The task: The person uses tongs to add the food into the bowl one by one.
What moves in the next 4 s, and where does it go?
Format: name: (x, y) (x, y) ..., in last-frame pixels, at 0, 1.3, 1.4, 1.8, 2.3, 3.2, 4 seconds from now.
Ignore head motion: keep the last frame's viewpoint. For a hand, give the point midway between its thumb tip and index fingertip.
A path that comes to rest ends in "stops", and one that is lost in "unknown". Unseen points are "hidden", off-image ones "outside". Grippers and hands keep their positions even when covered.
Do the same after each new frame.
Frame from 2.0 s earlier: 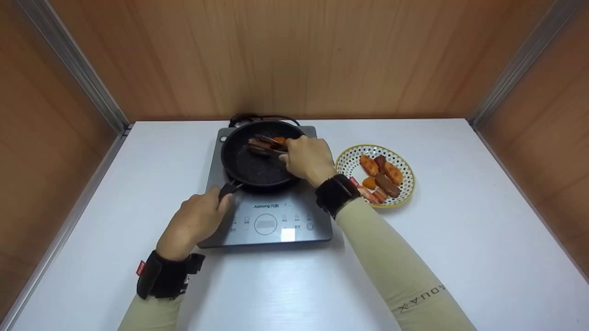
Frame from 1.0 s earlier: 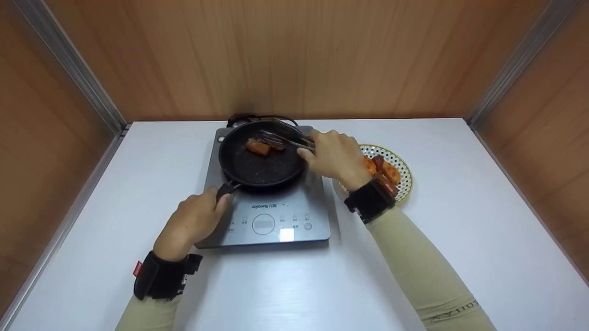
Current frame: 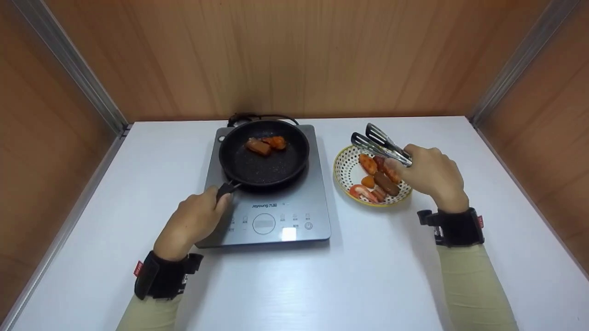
golden chicken wing: (367, 164) (367, 164) (367, 164) (367, 164) (366, 163) (361, 162) (355, 152)

